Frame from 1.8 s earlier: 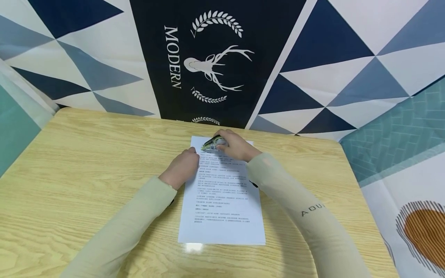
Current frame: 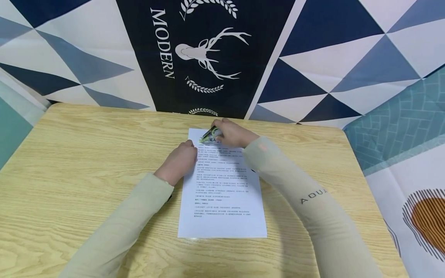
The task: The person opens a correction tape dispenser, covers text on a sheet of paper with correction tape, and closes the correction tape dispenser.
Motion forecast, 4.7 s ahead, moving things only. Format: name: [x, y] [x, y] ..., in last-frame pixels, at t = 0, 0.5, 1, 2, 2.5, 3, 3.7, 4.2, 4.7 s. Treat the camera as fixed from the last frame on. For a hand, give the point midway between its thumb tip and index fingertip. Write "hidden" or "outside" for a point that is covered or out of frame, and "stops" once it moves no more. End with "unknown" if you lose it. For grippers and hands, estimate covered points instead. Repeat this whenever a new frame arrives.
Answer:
green and black correction tape dispenser: [212, 136] [215, 136] [215, 136] [217, 136] [223, 139] [229, 146] [232, 159] [229, 181] [224, 193]
right hand: [220, 133] [223, 134] [224, 135] [226, 135] [233, 139] [238, 146] [242, 160] [237, 180] [232, 194]

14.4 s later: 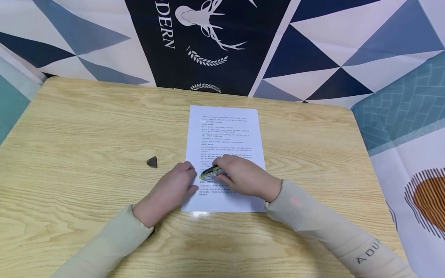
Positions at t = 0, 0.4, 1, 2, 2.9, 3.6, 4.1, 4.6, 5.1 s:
small dark triangular cap: [152, 162] [152, 162] [152, 162] [152, 162] [152, 161] [155, 162] [169, 167] [182, 171] [187, 173]
left hand: [203, 183] [203, 184] [202, 184] [200, 178] [163, 164] [164, 167] [178, 172] [191, 176] [195, 177]

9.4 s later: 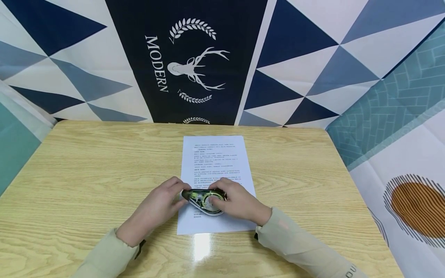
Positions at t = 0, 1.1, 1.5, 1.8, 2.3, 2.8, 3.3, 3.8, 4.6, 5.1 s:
green and black correction tape dispenser: [206, 201] [226, 180] [248, 169] [261, 166] [269, 166] stops
small dark triangular cap: [186, 194] [214, 164] [241, 151] [257, 150] [266, 149] stops
right hand: [216, 194] [239, 174] [262, 164] [276, 163] [284, 163] stops

